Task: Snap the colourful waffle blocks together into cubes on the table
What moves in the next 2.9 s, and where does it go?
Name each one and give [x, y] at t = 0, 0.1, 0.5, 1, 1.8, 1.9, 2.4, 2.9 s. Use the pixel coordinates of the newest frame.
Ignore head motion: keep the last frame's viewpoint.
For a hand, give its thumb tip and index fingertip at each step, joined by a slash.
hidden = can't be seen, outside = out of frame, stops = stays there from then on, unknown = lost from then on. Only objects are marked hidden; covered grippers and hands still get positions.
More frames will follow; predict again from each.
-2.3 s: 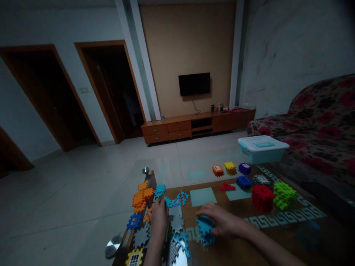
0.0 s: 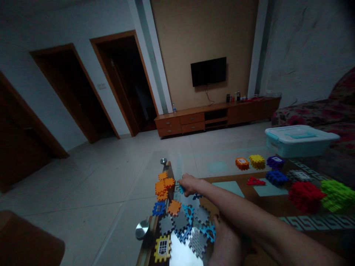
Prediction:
stack of light blue waffle blocks: hidden hidden [241, 232] [239, 229] [236, 229] [235, 228] [234, 223] [261, 199]
light blue waffle block: [181, 188] [185, 191] [225, 212] hidden hidden hidden hidden hidden
right hand: [188, 197]/[183, 188] [190, 197]/[185, 187] [230, 221]/[213, 196] [248, 239]/[230, 214] [247, 250]/[221, 218] [245, 249]/[223, 225] [241, 239]/[231, 226] [269, 209]/[252, 196]

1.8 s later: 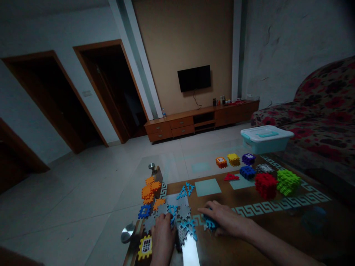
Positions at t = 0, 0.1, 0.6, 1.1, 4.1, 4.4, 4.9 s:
stack of light blue waffle blocks: [210, 221] [209, 220] [210, 217] [234, 193] [242, 190] stops
dark blue waffle block: [145, 211] [145, 211] [145, 211] [145, 211] [251, 162] [254, 163] hidden
grey waffle block: [150, 223] [150, 223] [150, 223] [150, 223] [150, 223] [150, 223] [156, 214]
left hand: [170, 228]/[173, 220] [171, 228]/[173, 220] [170, 225]/[172, 219] [170, 223]/[172, 216] [251, 167]/[249, 159] [233, 174]/[233, 166] [158, 224]/[158, 210]
right hand: [219, 238]/[199, 213] [218, 237]/[201, 219] [215, 230]/[208, 220] [240, 201]/[228, 191] unknown

